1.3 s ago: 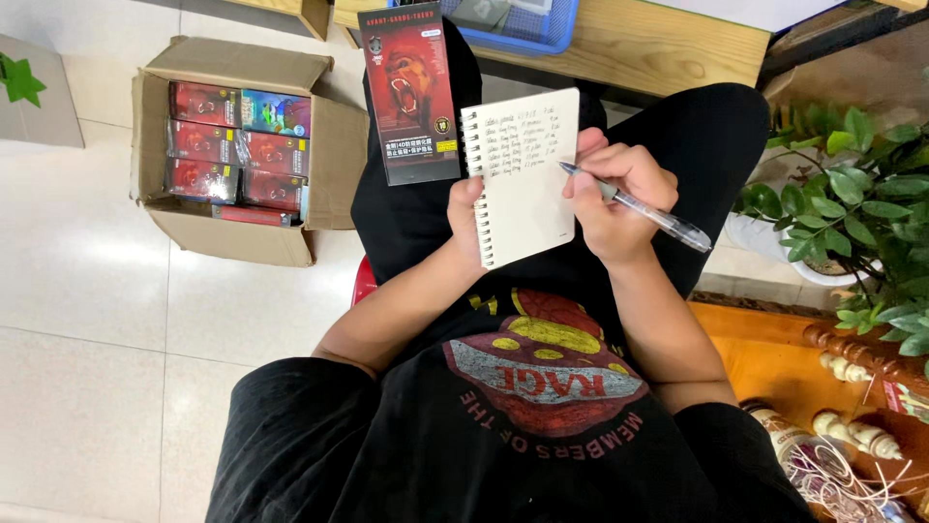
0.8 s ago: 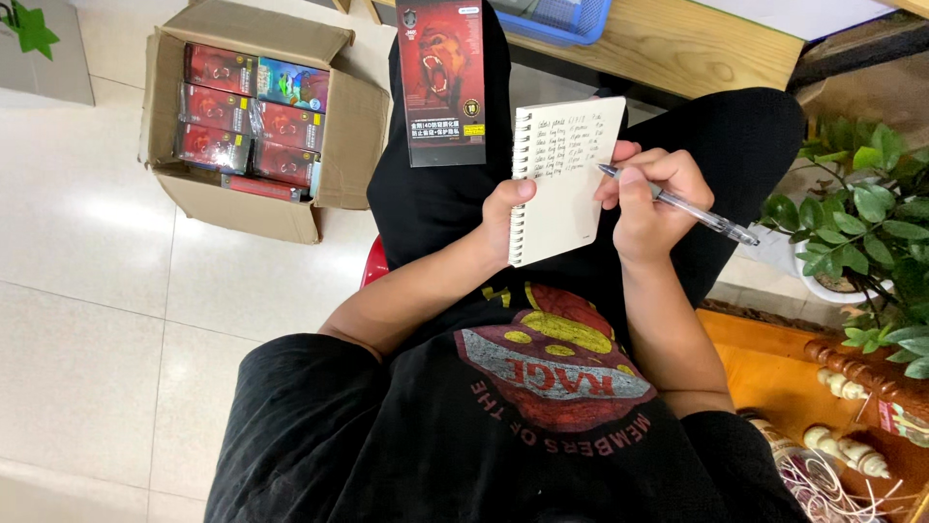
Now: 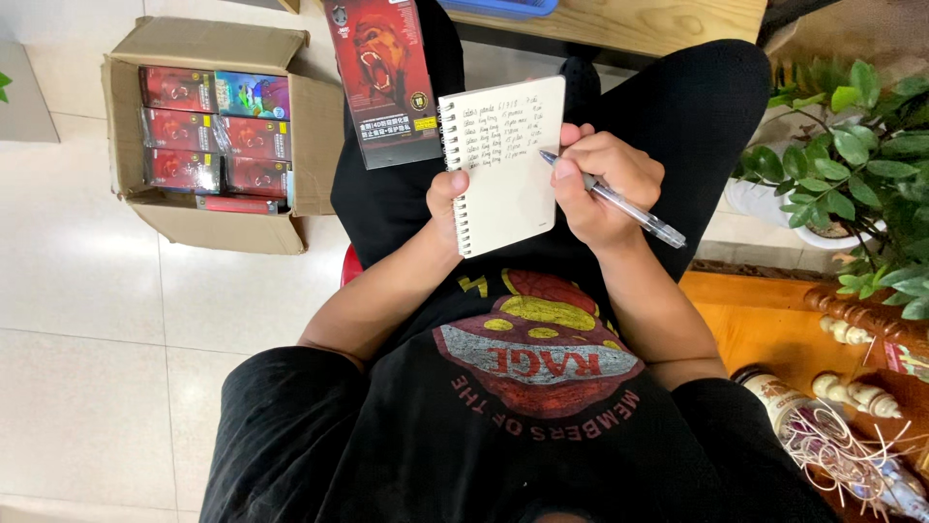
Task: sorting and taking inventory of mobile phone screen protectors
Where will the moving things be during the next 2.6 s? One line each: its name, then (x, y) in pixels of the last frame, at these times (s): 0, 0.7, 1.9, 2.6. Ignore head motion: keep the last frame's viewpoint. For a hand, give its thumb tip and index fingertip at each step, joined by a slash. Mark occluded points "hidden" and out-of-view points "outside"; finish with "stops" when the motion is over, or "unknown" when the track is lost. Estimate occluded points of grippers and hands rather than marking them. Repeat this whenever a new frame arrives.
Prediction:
right hand: (556, 155)/(567, 171) (555, 156)/(568, 173) (563, 147)/(574, 174) (568, 140)/(579, 171)

